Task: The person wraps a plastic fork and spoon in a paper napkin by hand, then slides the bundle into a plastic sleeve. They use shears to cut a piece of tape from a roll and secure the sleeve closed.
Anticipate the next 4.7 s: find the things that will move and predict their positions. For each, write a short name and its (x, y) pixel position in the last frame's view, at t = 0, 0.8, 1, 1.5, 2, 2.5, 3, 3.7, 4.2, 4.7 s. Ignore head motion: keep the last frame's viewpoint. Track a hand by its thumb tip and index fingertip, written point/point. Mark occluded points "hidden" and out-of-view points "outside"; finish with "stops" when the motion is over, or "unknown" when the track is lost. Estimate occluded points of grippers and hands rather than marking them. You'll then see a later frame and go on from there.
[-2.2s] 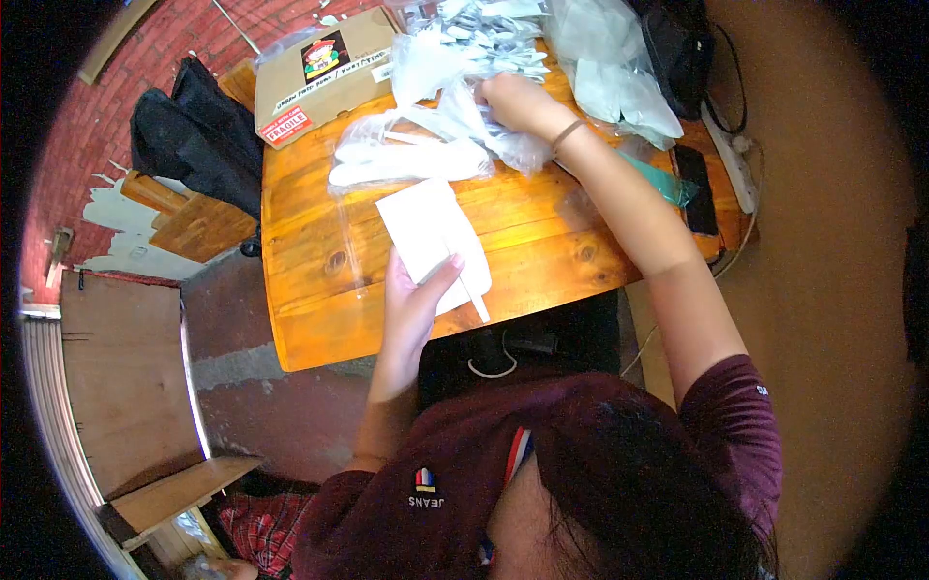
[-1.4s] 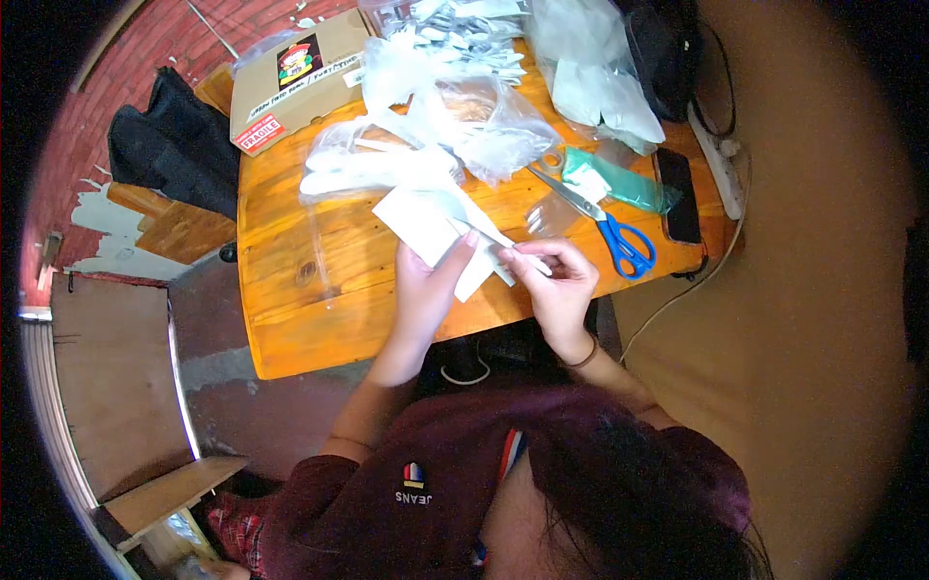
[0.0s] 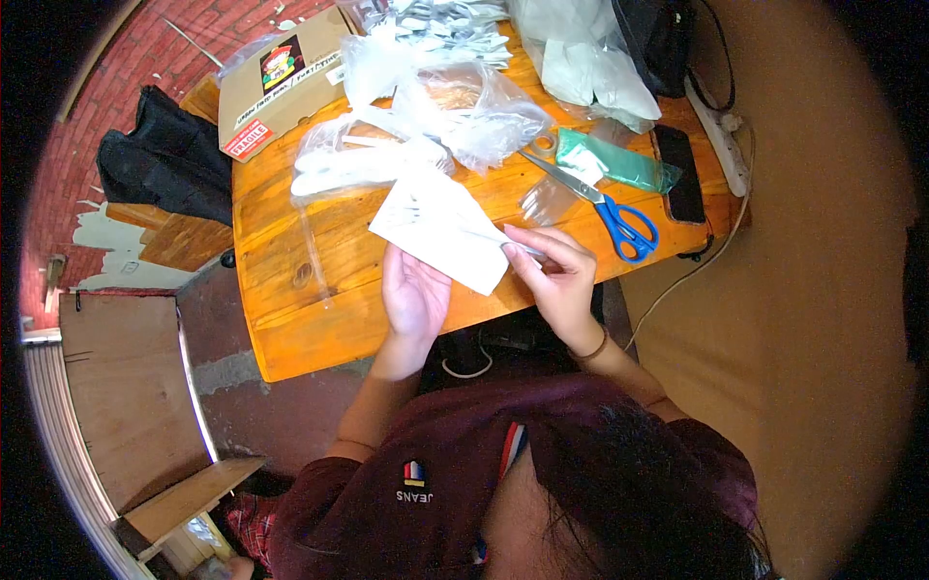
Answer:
white paper napkin: (440, 229) (461, 239) (458, 240) (446, 235) (462, 243) (492, 257) (543, 245) (597, 217) (649, 186) (633, 178)
white plastic fork: (453, 229) (454, 236) (452, 238) (436, 238) hidden hidden hidden hidden hidden hidden
clear plastic sleeve: hidden hidden hidden hidden hidden hidden hidden (567, 205) (555, 204) (518, 201)
left hand: (386, 234)/(416, 200) (441, 239)/(417, 191) (441, 238)/(419, 195) (428, 235)/(406, 215) (445, 243)/(429, 231) (486, 244)/(476, 233) (556, 224)/(542, 211) (567, 192)/(550, 179) (550, 211)/(534, 202) (497, 216)/(477, 222)
right hand: (509, 251)/(512, 231) (525, 253)/(525, 234) (518, 253)/(516, 234) (514, 269)/(513, 241) (519, 246)/(522, 226) (507, 272)/(503, 255) (552, 261)/(549, 261) (602, 237)/(594, 230) (645, 200)/(637, 188) (630, 193)/(624, 183)

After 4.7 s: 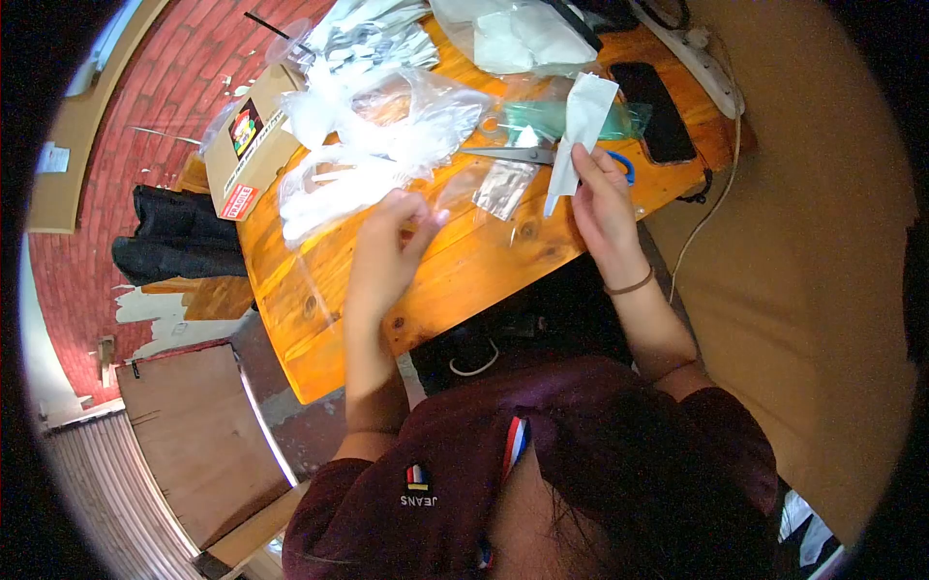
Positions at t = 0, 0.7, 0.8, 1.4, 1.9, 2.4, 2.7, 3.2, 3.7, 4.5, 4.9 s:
white paper napkin: (579, 133) (534, 176) (521, 202) (435, 257) (442, 259) (577, 98) (550, 92) (533, 90) (506, 124) (501, 146) (473, 150)
white plastic spoon: hidden hidden hidden hidden hidden hidden hidden hidden (507, 129) (502, 151) hidden
clear plastic sleeve: (459, 196) (441, 252) (440, 262) (420, 247) (414, 254) (426, 273) (434, 266) (445, 255) (451, 270) (445, 274) (459, 284)
left hand: (440, 217)/(423, 228) (409, 210)/(390, 183) (411, 204)/(394, 177) (393, 181)/(398, 173) (401, 197)/(391, 191) (442, 230)/(412, 203) (448, 239)/(417, 210) (450, 242)/(422, 208) (469, 256)/(459, 223) (470, 249)/(457, 212) (475, 262)/(468, 232)
right hand: (580, 150)/(572, 141) (532, 217)/(503, 192) (517, 237)/(492, 216) (461, 280)/(460, 274) (469, 278)/(464, 270) (547, 152)/(554, 100) (525, 139)/(535, 98) (498, 140)/(515, 99) (472, 194)/(471, 131) (470, 204)/(467, 139) (465, 197)/(463, 158)

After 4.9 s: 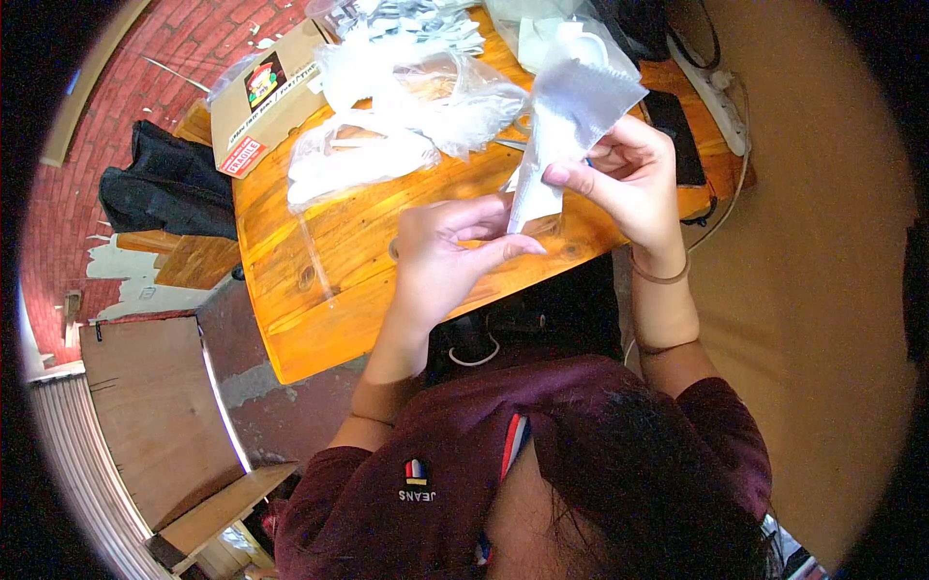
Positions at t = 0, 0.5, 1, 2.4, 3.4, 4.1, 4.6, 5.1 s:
white paper napkin: (566, 133) (553, 129) (553, 130) (535, 164) (507, 216) (500, 217) (487, 216) (478, 216)
clear plastic sleeve: (504, 264) (500, 252) (507, 233) (523, 201) (507, 229) (508, 202) (498, 208) (491, 245)
left hand: (526, 243)/(522, 213) (529, 224)/(521, 199) (518, 213)/(506, 175) (518, 213)/(512, 188) (504, 206)/(493, 172) (483, 171)/(475, 143) (470, 154)/(465, 133) (496, 315)/(507, 306)
right hand: (550, 174)/(554, 139) (537, 166)/(545, 141) (537, 169)/(546, 145) (558, 131)/(549, 91) (539, 193)/(539, 176) (530, 147)/(532, 126) (494, 184)/(481, 159) (508, 275)/(489, 264)

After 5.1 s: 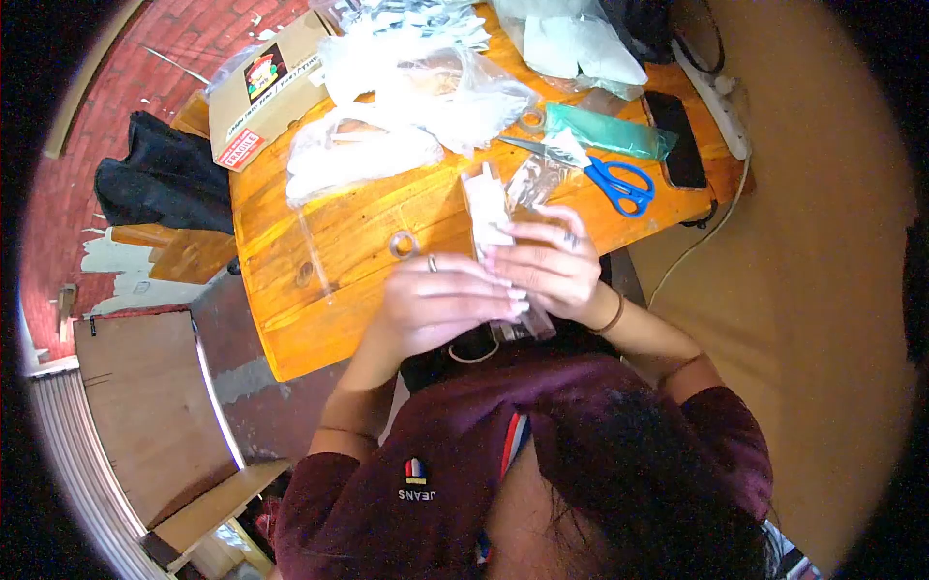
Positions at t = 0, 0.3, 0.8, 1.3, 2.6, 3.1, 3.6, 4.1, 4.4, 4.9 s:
clear plastic sleeve: (498, 244) (490, 241) (486, 241) (482, 228) (487, 227) (486, 252) stops
small roll of clear tape: (404, 244) (404, 244) (404, 244) (404, 244) (405, 244) (449, 251) (469, 259) (475, 265) (483, 269) (471, 268)
left hand: (501, 314)/(513, 306) (495, 327)/(508, 311) (478, 305)/(485, 291) (474, 279)/(471, 272) (431, 243)/(399, 235) (455, 252)/(435, 221) (478, 263)/(461, 230) (491, 263)/(479, 239) (502, 266)/(490, 228) (501, 272)/(492, 232)
right hand: (512, 274)/(494, 263) (509, 299)/(499, 281) (516, 300)/(511, 288) (509, 278)/(510, 269) (496, 269)/(491, 242) (498, 247)/(495, 226) (487, 238)/(491, 227) (503, 229)/(506, 221) (505, 227)/(507, 220) (626, 195)/(626, 168)

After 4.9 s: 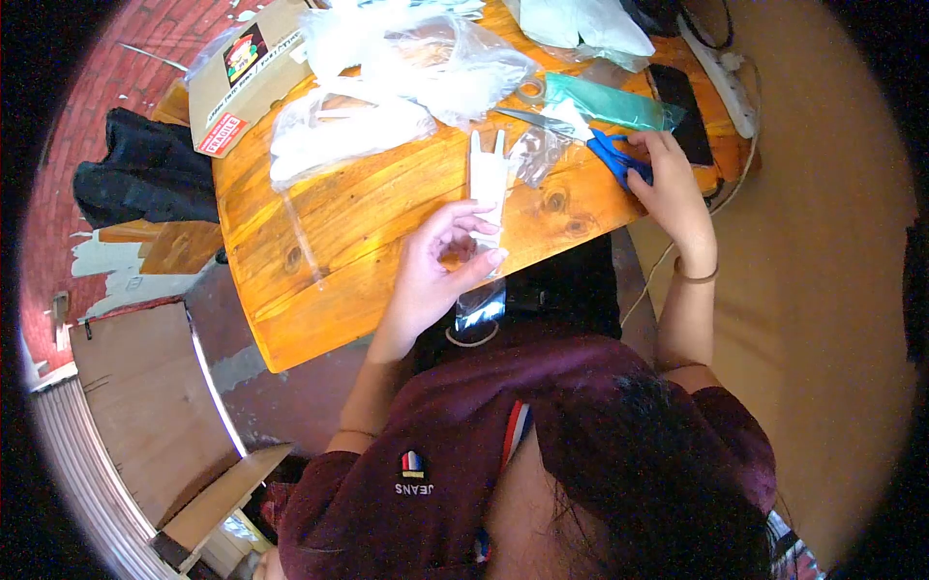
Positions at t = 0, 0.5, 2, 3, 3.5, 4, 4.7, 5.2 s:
small roll of clear tape: (469, 249) (452, 243) (464, 242) (447, 238) (388, 224) stops
blue-handled shears: (594, 141) (614, 148) (600, 222) (593, 221) (628, 189) (599, 142) stops
clear plastic sleeve: hidden (534, 152) (531, 243) (564, 207) stops
left hand: (501, 254)/(491, 210) (482, 249)/(469, 199) (496, 256)/(489, 204) (474, 246)/(459, 182) (421, 221)/(391, 169) (433, 218)/(412, 182) (467, 304)/(472, 232) (471, 287)/(474, 268)
right hand: (632, 170)/(632, 142) (666, 194)/(664, 180) (657, 259)/(634, 229) (647, 255)/(630, 232) (677, 223)/(664, 196) (639, 184)/(635, 158) (526, 204)/(522, 184) (515, 283)/(509, 235)

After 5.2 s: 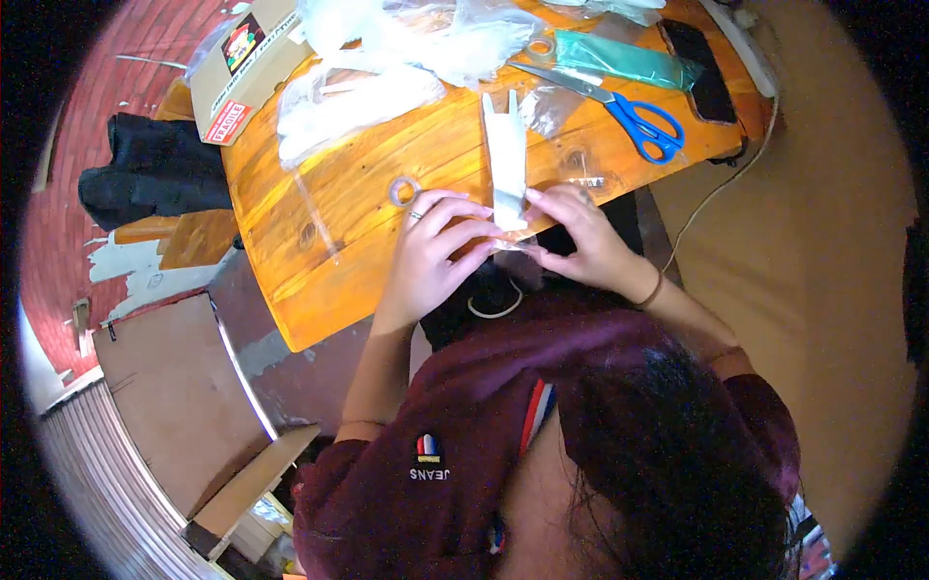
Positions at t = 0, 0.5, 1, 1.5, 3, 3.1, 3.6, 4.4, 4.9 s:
white paper napkin: (508, 171) (507, 164) (507, 163) (509, 166) (519, 172) (519, 172) (533, 184) outside hidden
clear plastic sleeve: (508, 177) (508, 160) (509, 157) (510, 157) (522, 161) (522, 161) (536, 172) outside hidden
left hand: (490, 251)/(492, 230) (494, 207)/(484, 184) (510, 191)/(475, 142) (515, 208)/(502, 169) (526, 217)/(515, 191) (526, 217)/(513, 191) (533, 234)/(522, 203) outside outside
right hand: (536, 246)/(527, 193) (534, 211)/(549, 144) (537, 195)/(558, 128) (531, 193)/(556, 119) (536, 182)/(542, 168) (536, 183)/(542, 170) (541, 171)/(589, 79) (627, 129)/(630, 108) (592, 148)/(591, 131)

